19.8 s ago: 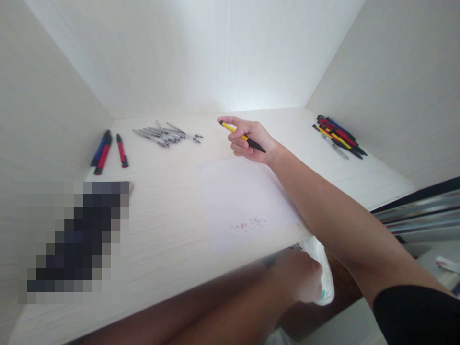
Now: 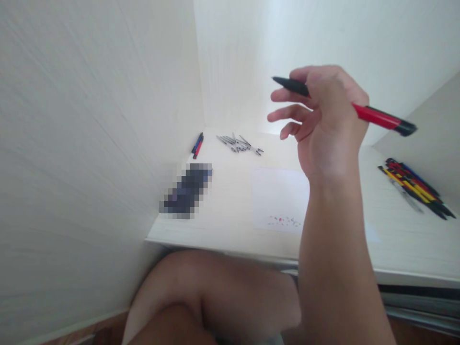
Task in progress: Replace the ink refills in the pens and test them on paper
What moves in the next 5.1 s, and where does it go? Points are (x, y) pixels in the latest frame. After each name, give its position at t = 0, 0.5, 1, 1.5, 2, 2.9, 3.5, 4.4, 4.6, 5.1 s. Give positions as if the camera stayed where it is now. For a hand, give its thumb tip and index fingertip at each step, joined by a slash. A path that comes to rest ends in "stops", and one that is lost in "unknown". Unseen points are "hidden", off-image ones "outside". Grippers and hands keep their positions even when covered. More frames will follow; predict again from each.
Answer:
red pen with black grip: (349, 107) (318, 167) (292, 170) (283, 179) (288, 176) (287, 170) (291, 169) (291, 167) (293, 165) (293, 160)
black pen cap with clip: hidden hidden hidden hidden hidden (290, 185) (299, 190) (288, 201) (287, 202) (281, 199)
right hand: (309, 76)/(289, 85) (294, 153)/(286, 149) (274, 158)/(275, 168) (262, 173)/(279, 181) (269, 166)/(284, 176) (272, 161)/(277, 167) (277, 158)/(283, 165) (279, 159)/(279, 163) (280, 159)/(274, 164) (281, 154)/(282, 165)

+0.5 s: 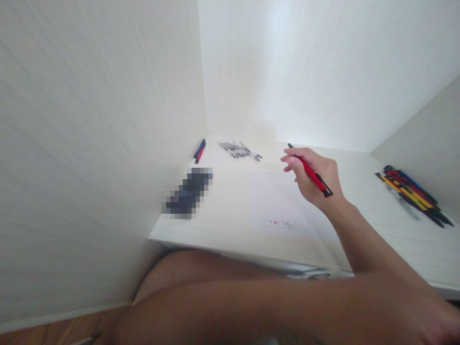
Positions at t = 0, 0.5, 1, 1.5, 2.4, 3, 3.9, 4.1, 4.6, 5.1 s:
red pen with black grip: (310, 172) (288, 175) (279, 183) (284, 180) (283, 175) (288, 174) (288, 172) (290, 170) (289, 165) (282, 175)
black pen cap with clip: hidden hidden hidden hidden (286, 188) (294, 194) (284, 204) (284, 205) (278, 202) (278, 203)
right hand: (288, 158)/(282, 154) (271, 163)/(273, 172) (259, 177)/(276, 185) (266, 170)/(281, 180) (269, 166)/(274, 171) (274, 162)/(280, 170) (277, 164)/(277, 167) (278, 163)/(272, 169) (277, 159)/(279, 170) (274, 167)/(276, 178)

